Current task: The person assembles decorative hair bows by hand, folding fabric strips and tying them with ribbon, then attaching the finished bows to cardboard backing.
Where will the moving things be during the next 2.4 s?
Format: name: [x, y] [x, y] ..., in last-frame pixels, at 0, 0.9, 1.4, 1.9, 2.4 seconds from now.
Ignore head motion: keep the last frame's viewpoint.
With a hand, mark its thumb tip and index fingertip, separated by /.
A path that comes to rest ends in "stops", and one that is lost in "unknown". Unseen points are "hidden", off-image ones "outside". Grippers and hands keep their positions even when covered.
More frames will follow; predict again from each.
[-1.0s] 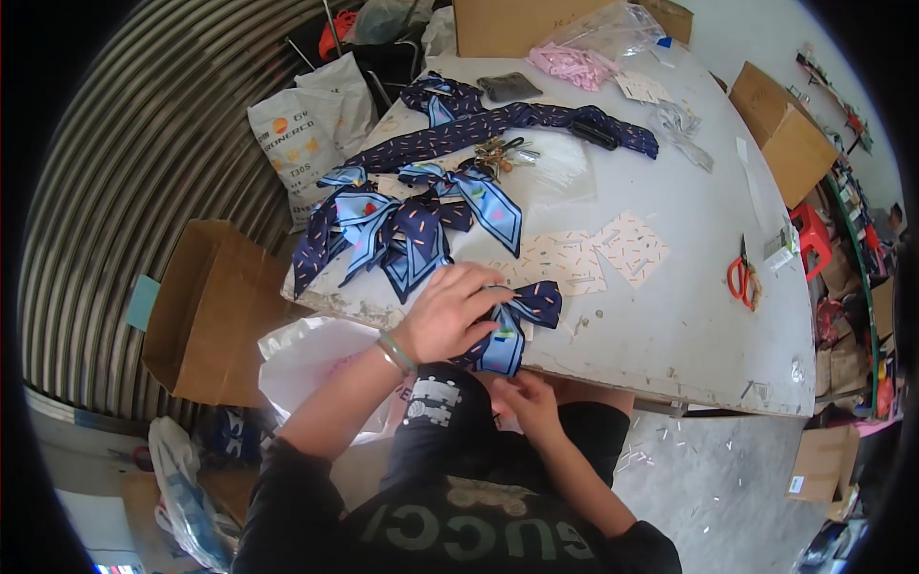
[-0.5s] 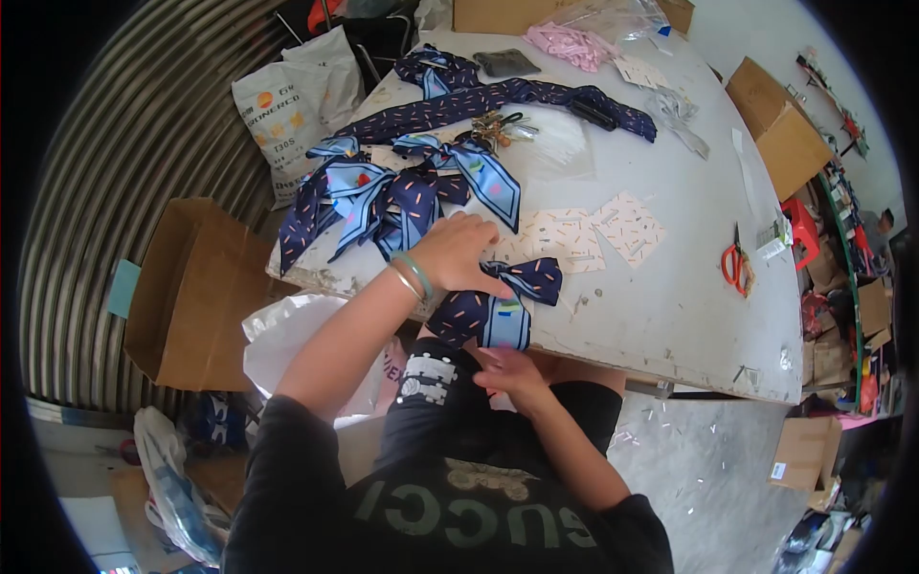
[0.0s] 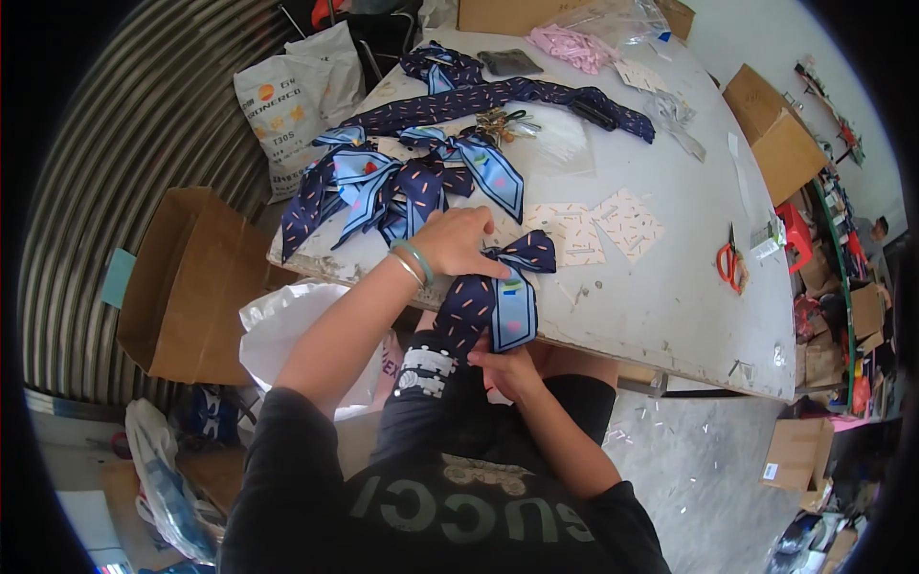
navy and light blue bow on a backing card: [495, 290] [500, 291] [497, 287] [506, 309] [520, 293]
left hand: [504, 274]/[485, 232] [501, 278]/[490, 226] [477, 257]/[465, 231] [489, 251]/[486, 240] [450, 142]/[464, 158]
right hand: [473, 359]/[475, 332] [494, 378]/[490, 366] [515, 359]/[509, 347] [505, 391]/[500, 368] [555, 293]/[556, 272]

